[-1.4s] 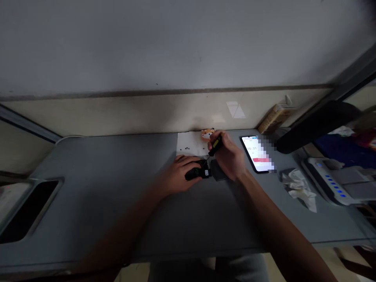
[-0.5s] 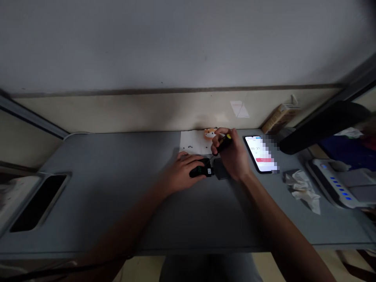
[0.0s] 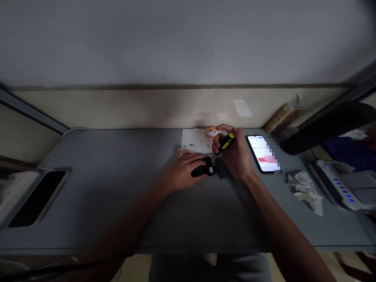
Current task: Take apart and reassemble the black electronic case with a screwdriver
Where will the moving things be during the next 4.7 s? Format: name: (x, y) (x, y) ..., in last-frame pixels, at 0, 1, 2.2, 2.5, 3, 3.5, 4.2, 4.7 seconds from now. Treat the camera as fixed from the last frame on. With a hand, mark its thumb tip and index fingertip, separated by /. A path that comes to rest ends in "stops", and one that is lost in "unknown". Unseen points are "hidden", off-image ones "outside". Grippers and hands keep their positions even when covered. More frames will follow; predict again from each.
black and yellow screwdriver: (224, 143) (222, 147) (229, 135) (229, 135) (222, 139) (222, 141) (214, 146) (213, 146)
left hand: (206, 173)/(206, 167) (207, 175)/(208, 168) (206, 173)/(207, 168) (195, 155)/(199, 154) (197, 154)/(197, 155) (196, 155)/(197, 154) (185, 158)/(191, 158) (186, 159)/(193, 160)
right hand: (237, 127)/(220, 136) (235, 127)/(227, 138) (233, 127)/(234, 130) (234, 127)/(234, 130) (231, 128)/(228, 134) (231, 129)/(227, 133) (216, 138)/(217, 139) (216, 137)/(217, 140)

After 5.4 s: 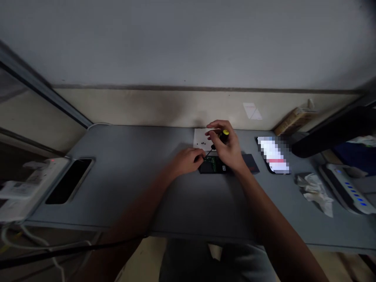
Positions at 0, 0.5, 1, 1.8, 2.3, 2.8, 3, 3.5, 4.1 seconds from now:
black and yellow screwdriver: (218, 142) (221, 141) (226, 144) (221, 143) (220, 143) (222, 145) (227, 143) (235, 143) (254, 160)
left hand: (200, 157)/(206, 159) (200, 157)/(207, 158) (200, 157)/(206, 159) (201, 159)/(206, 158) (201, 159)/(206, 159) (204, 162)/(206, 162) (205, 162)/(206, 162) (205, 162)/(206, 160) (205, 174)/(209, 156)
right hand: (211, 132)/(214, 131) (230, 124)/(225, 137) (223, 129)/(228, 136) (229, 129)/(225, 135) (230, 128)/(222, 134) (232, 129)/(225, 136) (228, 129)/(226, 137) (232, 129)/(233, 134) (248, 170)/(240, 158)

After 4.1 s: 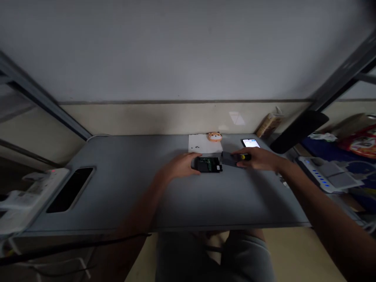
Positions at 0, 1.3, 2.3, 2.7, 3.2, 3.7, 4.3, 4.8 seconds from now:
black and yellow screwdriver: (240, 157) (226, 150) (219, 156) (253, 148) (234, 158) (226, 167) (234, 167) (246, 138)
black case cover: (231, 159) (216, 163) (217, 162) (216, 163) (221, 161) (217, 165) (223, 166) (227, 166)
left hand: (199, 173)/(203, 157) (207, 176)/(210, 155) (208, 176)/(210, 156) (205, 175)/(207, 158) (204, 175)/(206, 155) (206, 176)/(209, 155) (197, 174)/(203, 161) (209, 175)/(210, 160)
right hand: (235, 165)/(229, 157) (238, 135)/(221, 139) (230, 138)/(211, 144) (239, 143)/(236, 141) (225, 166)/(221, 156) (222, 174)/(216, 162) (227, 174)/(220, 162) (264, 118)/(245, 129)

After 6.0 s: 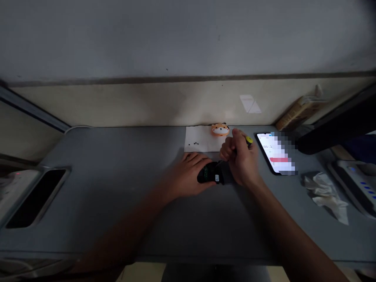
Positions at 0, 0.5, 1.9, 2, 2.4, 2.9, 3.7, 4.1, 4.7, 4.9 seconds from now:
black and yellow screwdriver: (236, 150) (242, 150) (245, 153) (246, 153) (248, 154) (247, 154) (231, 151) (231, 150) (226, 154) (233, 156)
left hand: (215, 182)/(215, 165) (214, 182)/(214, 165) (214, 170)/(211, 171) (213, 170)/(211, 170) (214, 168)/(212, 170) (214, 169)/(211, 172) (210, 184)/(215, 159) (211, 185)/(214, 161) (211, 180)/(215, 164) (210, 180)/(213, 168)
right hand: (232, 126)/(236, 148) (241, 123)/(242, 149) (259, 118)/(255, 147) (261, 118)/(255, 148) (265, 117)/(261, 149) (281, 115)/(259, 150) (247, 128)/(231, 149) (245, 127)/(231, 148) (229, 142)/(225, 154) (227, 145)/(231, 153)

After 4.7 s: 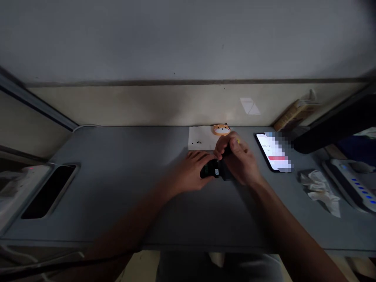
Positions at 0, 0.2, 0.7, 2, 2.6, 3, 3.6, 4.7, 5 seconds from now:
black and yellow screwdriver: (229, 149) (235, 151) (239, 148) (260, 139) (243, 162) (228, 171) (250, 142) (227, 138) (234, 141)
black case base with circuit board: (209, 168) (209, 169) (208, 167) (206, 168) (206, 167) (210, 168) (216, 168) (214, 159) (215, 160)
black case cover: (234, 169) (234, 169) (234, 169) (234, 169) (235, 161) (220, 168) (218, 165) (214, 153) (215, 154)
left hand: (213, 177)/(217, 161) (212, 176)/(215, 165) (211, 178)/(213, 169) (209, 179)/(213, 169) (198, 179)/(206, 158) (203, 180)/(206, 161) (208, 180)/(210, 159) (199, 149)/(200, 159) (186, 140)/(191, 149)
right hand: (232, 138)/(228, 150) (230, 141)/(233, 149) (233, 134)/(237, 142) (255, 128)/(253, 130) (234, 171)/(228, 157) (223, 182)/(214, 164) (265, 116)/(242, 129) (234, 127)/(225, 138) (245, 127)/(234, 138)

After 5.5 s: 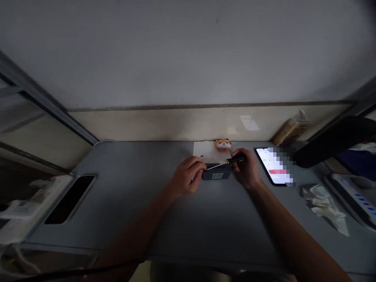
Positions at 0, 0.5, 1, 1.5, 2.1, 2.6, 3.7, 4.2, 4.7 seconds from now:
black and yellow screwdriver: (233, 161) (229, 154) (224, 155) (240, 156) (241, 158) (228, 155) (239, 152) (239, 154) (239, 156)
black case base with circuit board: (216, 172) (217, 172) (216, 172) (208, 173) (210, 173) (210, 173) (216, 176) stops
black case cover: (216, 167) (217, 166) (217, 166) (210, 168) (213, 168) (213, 169) hidden hidden (219, 177)
left hand: (201, 169)/(206, 172) (196, 172)/(205, 176) (205, 174)/(212, 174) (199, 173)/(204, 173) (214, 174)/(217, 172) (212, 174)/(220, 174) (208, 169)/(208, 167) (209, 188)/(212, 170) (207, 168)/(206, 174)
right hand: (239, 146)/(234, 156) (237, 144)/(229, 153) (231, 147)/(223, 155) (247, 141)/(242, 152) (245, 145)/(243, 154) (235, 144)/(227, 153) (248, 141)/(238, 150) (247, 143)/(240, 151) (245, 145)/(242, 152)

